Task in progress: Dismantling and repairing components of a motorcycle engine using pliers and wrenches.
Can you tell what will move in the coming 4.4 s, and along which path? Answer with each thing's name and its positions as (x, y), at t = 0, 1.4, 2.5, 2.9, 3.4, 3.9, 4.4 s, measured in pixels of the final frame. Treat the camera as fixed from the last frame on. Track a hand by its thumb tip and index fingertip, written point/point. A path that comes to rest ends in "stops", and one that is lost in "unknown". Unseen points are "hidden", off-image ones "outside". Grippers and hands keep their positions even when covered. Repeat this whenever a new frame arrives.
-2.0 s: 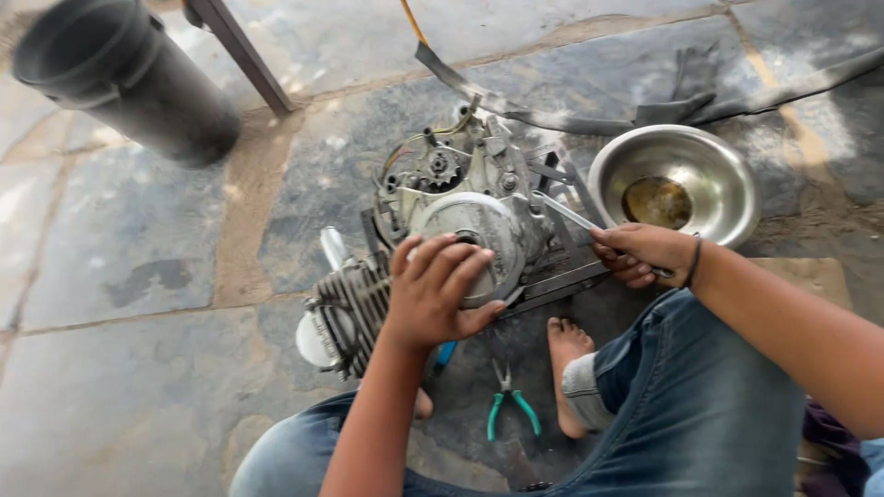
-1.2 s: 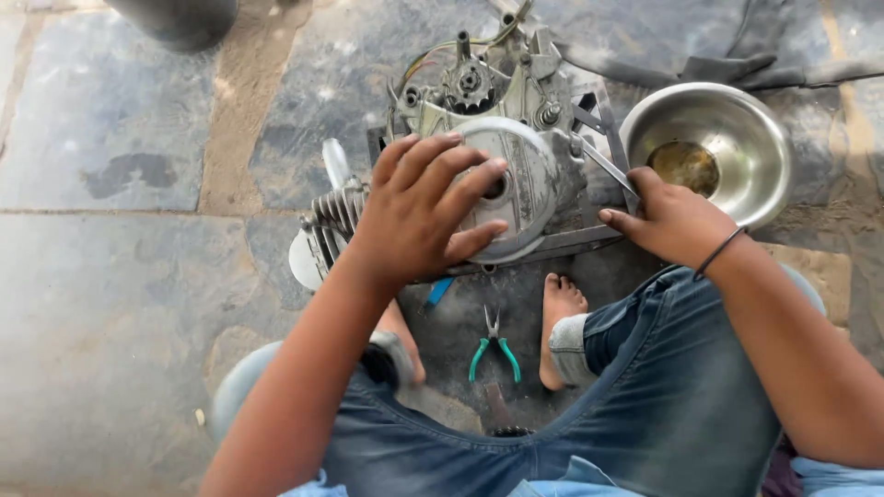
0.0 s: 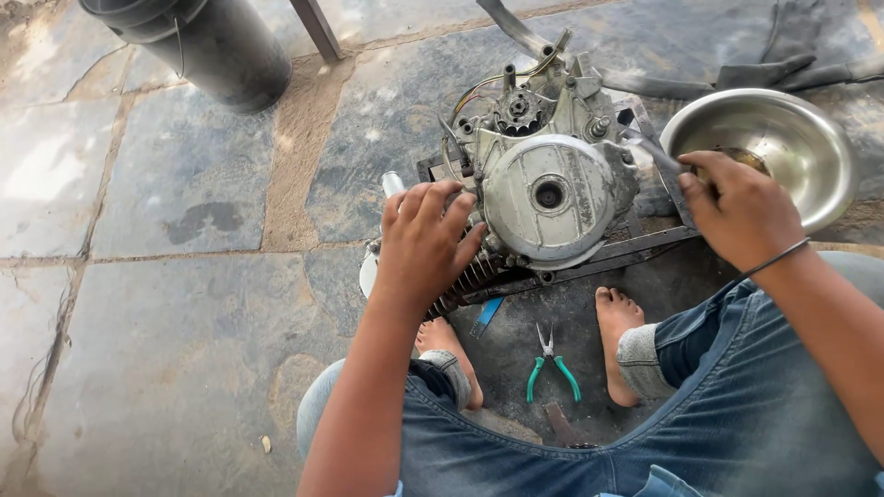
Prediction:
silver double-ended ring wrench: (678, 185) (591, 53) (587, 43) (586, 73) (524, 86) (519, 124) (522, 126)
left hand: (482, 227)/(469, 198) (507, 223)/(483, 172) (513, 220)/(500, 175) (520, 237)/(510, 181) (540, 245)/(529, 191) (554, 246)/(542, 194) (546, 253)/(538, 198)
right hand: (683, 172)/(687, 157) (607, 42)/(599, 26) (586, 62)/(626, 28) (622, 51)/(616, 24) (515, 100)/(543, 88) (513, 147)/(524, 111) (516, 146)/(532, 115)

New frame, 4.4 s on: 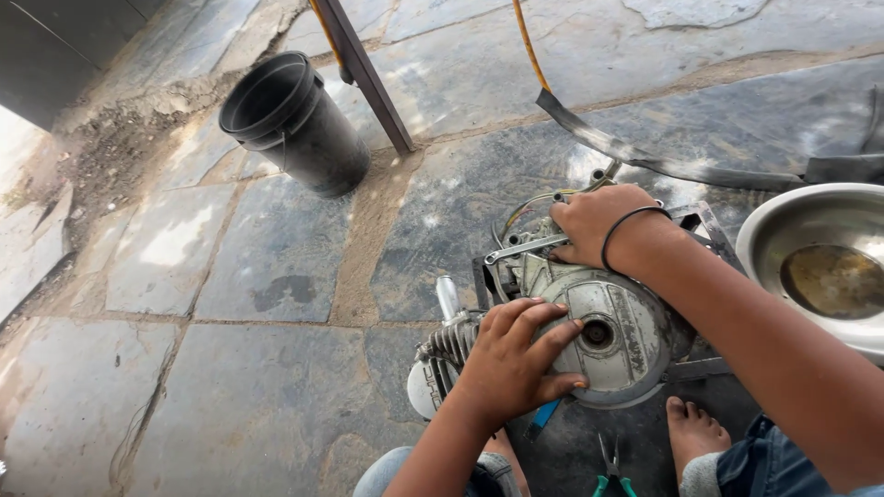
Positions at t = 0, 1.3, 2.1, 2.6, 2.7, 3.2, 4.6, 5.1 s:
silver double-ended ring wrench: (564, 239) (585, 183) (669, 445) (674, 446) (673, 449) (678, 452) (715, 385) (689, 447)
left hand: (585, 384)/(576, 325) (568, 370)/(559, 322) (525, 364)/(503, 340) (555, 400)/(522, 352) (567, 407)/(538, 364) (625, 438)/(611, 388) (616, 431)/(611, 364) (611, 438)/(606, 369)
right hand: (556, 260)/(574, 227) (598, 197)/(603, 180) (676, 454)/(668, 465) (674, 449)/(651, 433) (674, 448)/(651, 430) (650, 489)/(642, 431) (724, 398)/(718, 388) (675, 447)/(650, 436)

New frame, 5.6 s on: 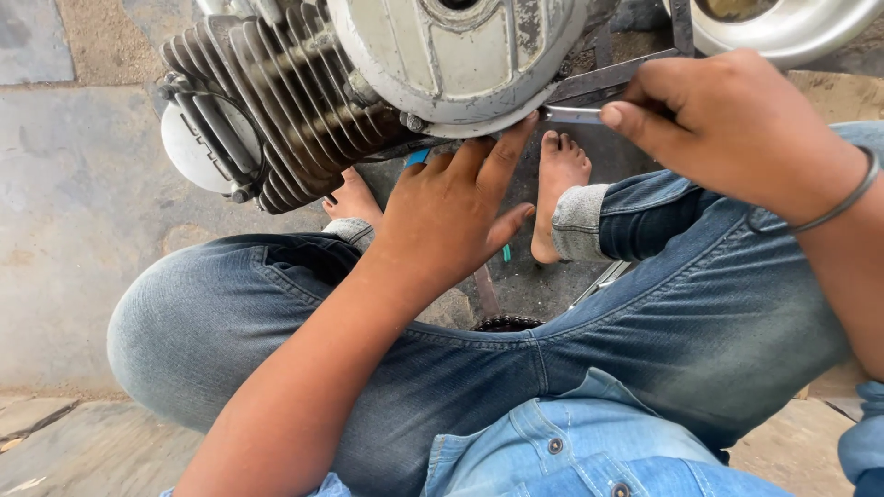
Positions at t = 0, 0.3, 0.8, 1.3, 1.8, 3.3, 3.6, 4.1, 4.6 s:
silver double-ended ring wrench: (638, 120) (636, 127) (625, 154) (634, 136) (660, 186) (566, 242) (566, 236) (562, 227) (555, 237)
right hand: (614, 119)/(647, 112) (600, 132)/(623, 140) (597, 141)/(593, 124) (582, 140)/(587, 116) (596, 202)/(576, 135) (541, 244)/(562, 276) (542, 240)/(574, 273) (547, 235)/(564, 264) (526, 240)/(555, 272)

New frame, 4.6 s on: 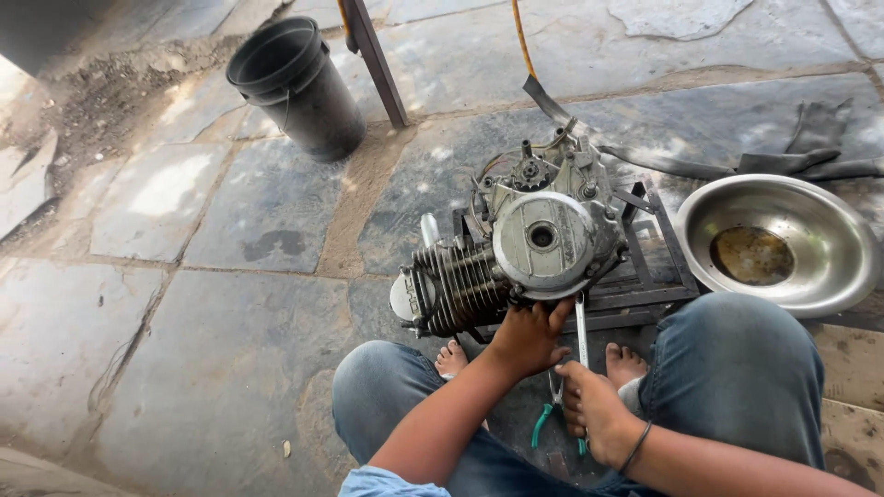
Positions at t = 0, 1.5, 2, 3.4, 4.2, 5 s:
silver double-ended ring wrench: (583, 370) (593, 374) (590, 373) (580, 377) (577, 377) (616, 348)
left hand: (567, 356)/(569, 293) (565, 352)/(568, 293) (562, 354)/(568, 294) (542, 331)/(534, 328) (550, 329)/(536, 328) (535, 339)/(521, 322)
right hand: (564, 371)/(582, 393) (584, 354)/(572, 366) (580, 344)/(582, 367) (597, 341)/(578, 370) (571, 334)/(578, 370) (615, 329)/(602, 352)

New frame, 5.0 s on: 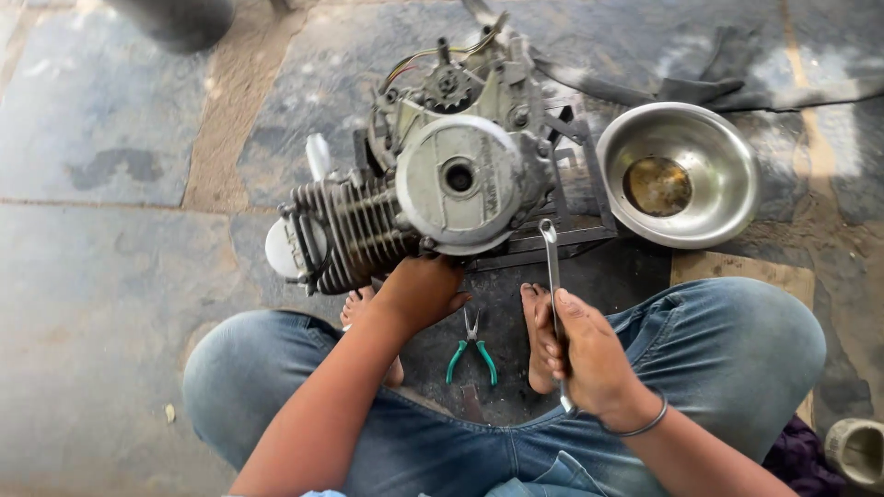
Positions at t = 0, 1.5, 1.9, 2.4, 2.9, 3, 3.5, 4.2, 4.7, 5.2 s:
silver double-ended ring wrench: (558, 315) (511, 303) (544, 303) (554, 304) (571, 305) (570, 299) (687, 283) (524, 330) (529, 317) (530, 319)
left hand: (467, 298)/(452, 278) (502, 258)/(515, 235) (478, 252)/(494, 219) (479, 256)/(487, 223) (497, 258)/(508, 221) (501, 257)/(514, 220) (503, 249)/(513, 227) (497, 257)/(530, 227) (501, 247)/(535, 215) (503, 245)/(531, 221)
right hand: (558, 292)/(543, 320) (514, 281)/(499, 296) (577, 254)/(530, 270) (578, 277)/(552, 279) (547, 302)/(546, 320) (544, 316)/(548, 327) (663, 317)/(665, 325) (511, 319)/(518, 348) (512, 302)/(522, 326) (513, 294)/(526, 333)

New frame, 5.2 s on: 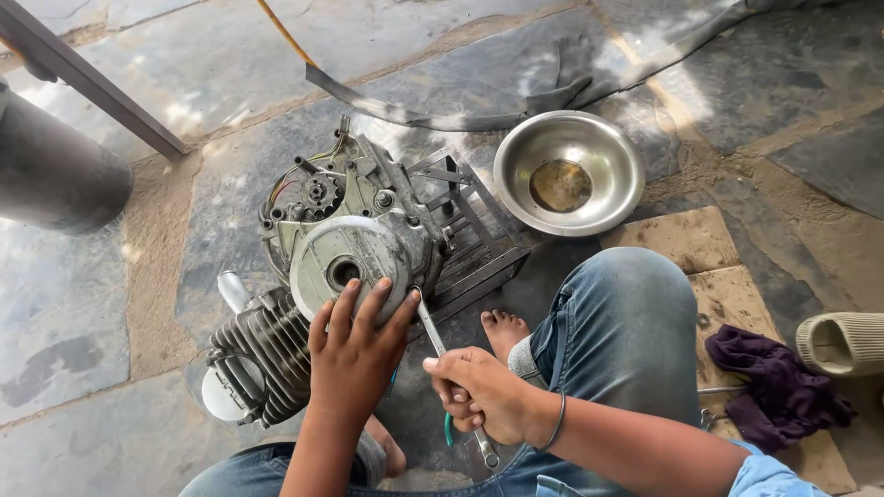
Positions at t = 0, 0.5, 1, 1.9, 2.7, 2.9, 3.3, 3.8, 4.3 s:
silver double-ended ring wrench: (453, 378) (481, 357) (484, 354) (479, 349) (483, 348) (484, 347) (475, 342) (482, 332) (485, 320)
left hand: (400, 323)/(412, 294) (403, 323)/(407, 294) (412, 327)/(407, 292) (414, 328)/(407, 293) (415, 323)/(407, 289) (438, 327)/(415, 299) (588, 381)/(590, 365) (600, 390)/(583, 344) (606, 347)/(585, 312)
right hand: (429, 362)/(454, 393) (467, 321)/(459, 352) (467, 318)/(445, 317) (452, 347)/(441, 320) (462, 336)/(444, 306) (467, 347)/(447, 312) (469, 353)/(444, 314) (478, 340)/(453, 306) (479, 318)/(452, 296)

